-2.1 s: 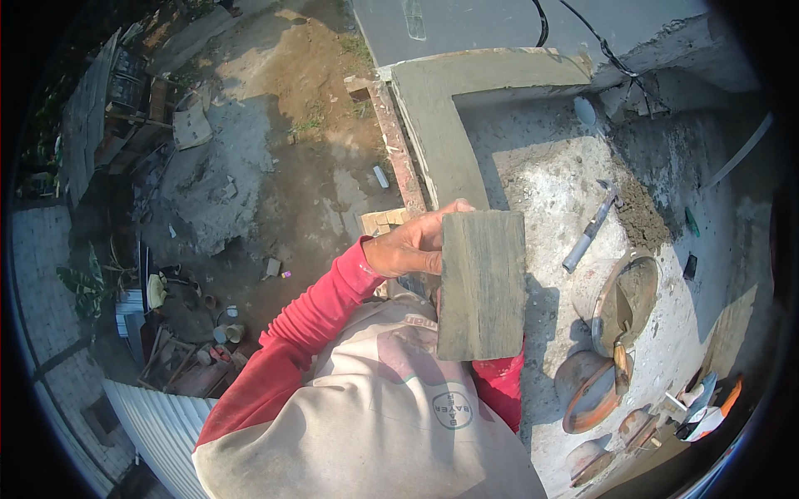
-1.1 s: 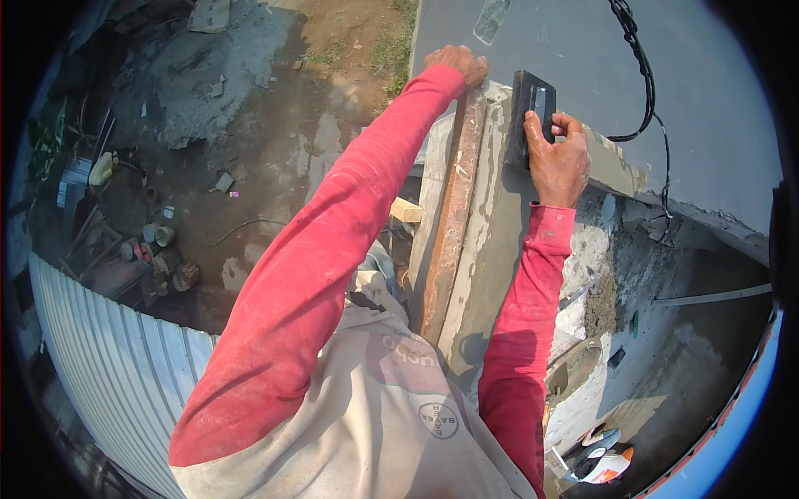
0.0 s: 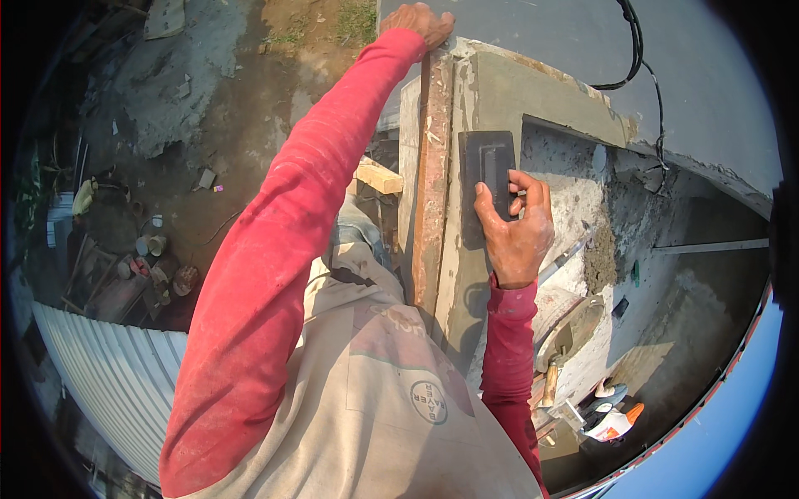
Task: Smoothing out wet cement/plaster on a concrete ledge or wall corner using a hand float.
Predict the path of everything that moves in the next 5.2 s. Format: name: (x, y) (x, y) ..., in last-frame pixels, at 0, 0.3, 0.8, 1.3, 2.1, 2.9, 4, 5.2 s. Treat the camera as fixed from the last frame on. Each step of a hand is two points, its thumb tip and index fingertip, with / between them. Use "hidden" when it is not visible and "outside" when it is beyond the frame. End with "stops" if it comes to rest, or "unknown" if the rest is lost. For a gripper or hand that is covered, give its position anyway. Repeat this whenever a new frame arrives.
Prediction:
black rectangular hand float: (488, 185) (493, 207) (539, 229) (482, 252) (484, 287) (532, 188) (503, 199) (475, 315)
left hand: (457, 19)/(437, 5) (451, 18)/(435, 5) (448, 9)/(437, 5) (448, 9)/(440, 6) (447, 13)/(430, 23) (454, 9)/(440, 18) stops
right hand: (490, 185)/(517, 172) (490, 207)/(516, 195) (526, 234)/(552, 236) (488, 258)/(517, 245) (470, 289)/(498, 279) (510, 204)/(543, 201) (492, 201)/(525, 194) (464, 326)/(488, 310)

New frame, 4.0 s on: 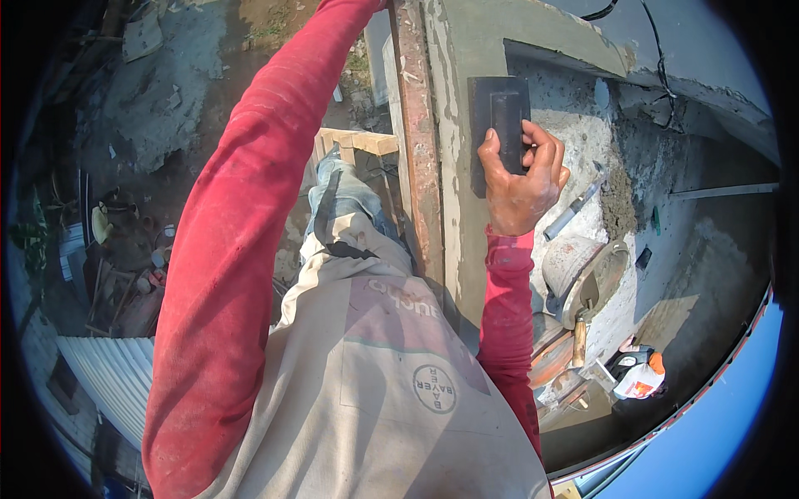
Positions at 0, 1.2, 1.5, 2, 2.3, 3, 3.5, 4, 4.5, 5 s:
black rectangular hand float: (499, 135) (489, 270) (493, 80) (487, 228) (490, 260) (482, 216) (494, 270) (496, 304) (534, 390) (518, 388)
right hand: (487, 139)/(522, 126) (479, 284)/(502, 263) (492, 85)/(520, 68) (479, 237)/(509, 219) (481, 240)/(515, 223) (477, 219)/(506, 203) (486, 270)/(512, 244) (498, 313)/(508, 283) (548, 383)/(547, 384) (531, 380)/(530, 383)

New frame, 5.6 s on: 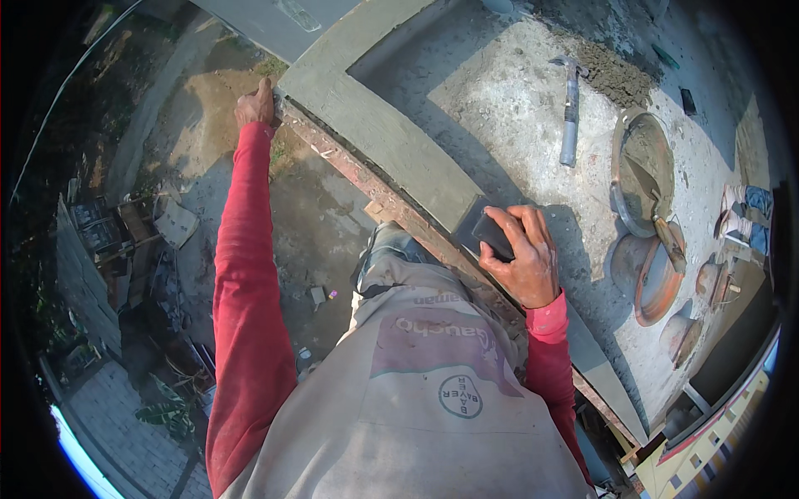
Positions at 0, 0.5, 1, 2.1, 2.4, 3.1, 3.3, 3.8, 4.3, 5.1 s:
black rectangular hand float: (491, 235) (480, 237) (548, 274) (488, 210) (477, 192) (477, 207) (415, 129) (499, 213) (548, 276) (524, 247)
left hand: (267, 78)/(261, 93) (269, 78)/(263, 92) (271, 76)/(264, 91) (274, 70)/(273, 89) (274, 69)/(275, 88) (272, 68)/(278, 91) (268, 68)/(279, 89) (270, 73)/(266, 93) stops
right hand: (483, 241)/(486, 200) (493, 262)/(505, 224) (530, 267)/(549, 238) (490, 228)/(472, 198) (488, 213)/(469, 181) (475, 222)/(468, 184) (428, 149)/(417, 115) (496, 228)/(482, 196) (536, 286)/(524, 269) (510, 267)/(495, 250)

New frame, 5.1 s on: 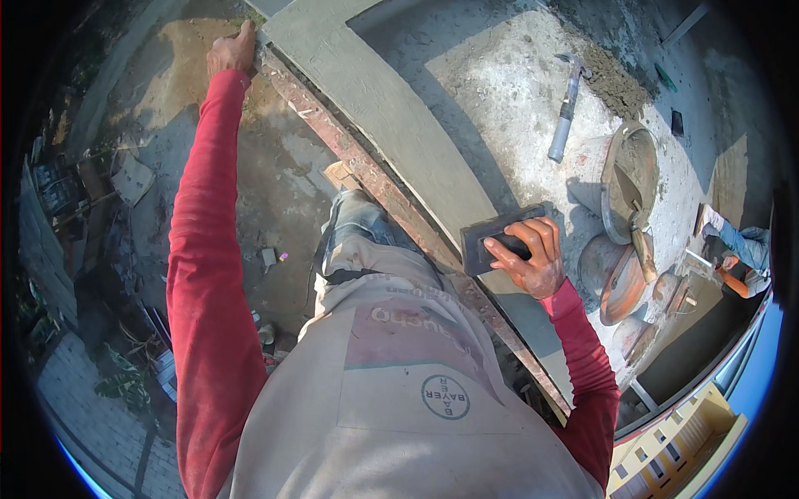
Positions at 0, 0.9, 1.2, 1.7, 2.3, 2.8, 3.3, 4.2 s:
black rectangular hand float: (507, 238) (453, 129) (510, 226) (525, 248) (305, 12) (395, 115) (409, 143) (297, 24)
left hand: (251, 23)/(239, 39) (243, 23)/(231, 41) (243, 24)/(230, 41) (248, 24)/(236, 41) (259, 19)/(260, 40) (267, 17)/(264, 38) stops
right hand: (487, 256)/(479, 239) (458, 117)/(451, 103) (495, 194)/(488, 187) (509, 211)/(509, 206) (294, 17)/outside (395, 108)/(372, 72) (404, 137)/(380, 100) (296, 33)/(286, 7)

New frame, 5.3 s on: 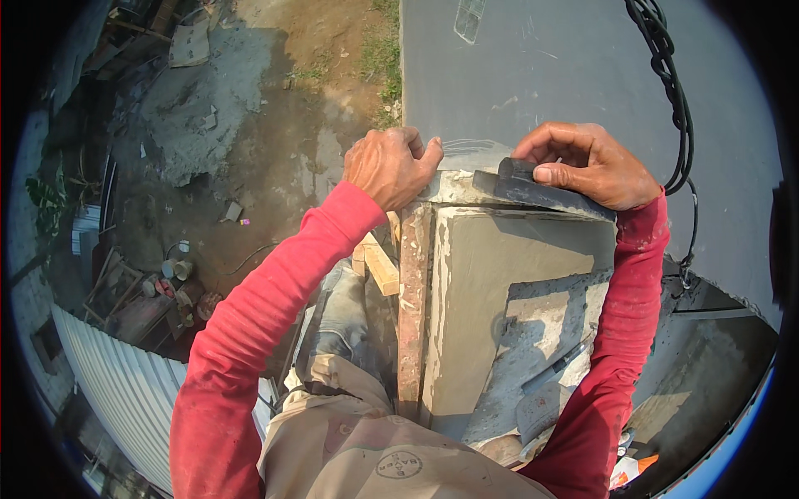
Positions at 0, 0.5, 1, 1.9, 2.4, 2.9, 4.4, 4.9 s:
black rectangular hand float: (546, 193) (563, 215) (502, 281) (483, 329) (500, 199) (569, 272) (428, 207) (426, 212)
left hand: (435, 143)/(410, 158) (438, 143)/(410, 157) (441, 137)/(414, 151) (442, 138)/(416, 149) (439, 141)/(412, 152) (442, 132)/(414, 145) (416, 200)/(415, 169) (416, 206)/(415, 177)
right hand: (521, 179)/(507, 165) (566, 216)/(565, 170) (503, 293)/(490, 253) (498, 325)/(475, 289) (492, 183)/(474, 170) (597, 262)/(598, 211) (480, 432)/(476, 424) (495, 436)/(491, 427)

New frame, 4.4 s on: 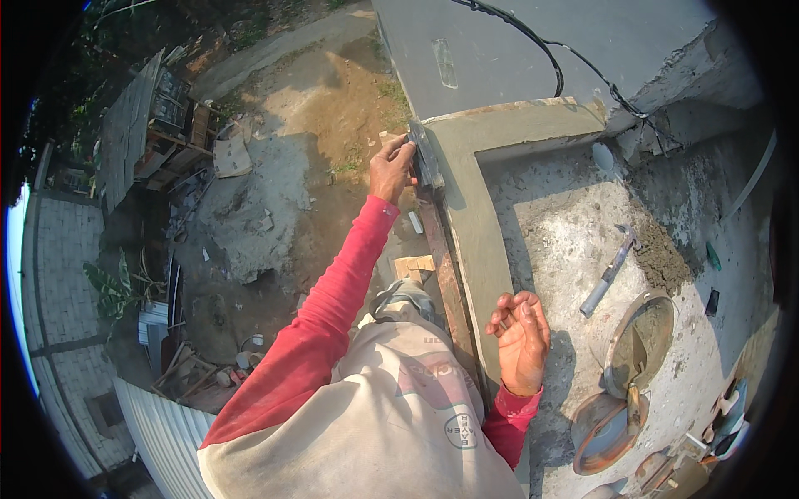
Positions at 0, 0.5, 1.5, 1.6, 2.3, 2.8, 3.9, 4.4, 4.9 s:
black rectangular hand float: (424, 156) (423, 158) (426, 171) (429, 170) (444, 258) (436, 159) (476, 263) (517, 115) (448, 123)
left hand: (411, 148)/(410, 139) (412, 150)/(411, 142) (413, 169)/(410, 161) (409, 149)/(406, 143) (426, 235)/(430, 212) (423, 146)/(418, 138) (456, 245)/(471, 214) (399, 105)/(399, 113) (395, 114)/(399, 127)
right hand: (524, 305)/(517, 300) (545, 312)/(537, 306) (553, 316)/(545, 310) (555, 316)/(547, 311) (522, 302)/(513, 301) (537, 309)/(528, 306) (517, 265)/(492, 260) (532, 105)/(520, 89) (430, 118)/(424, 119)

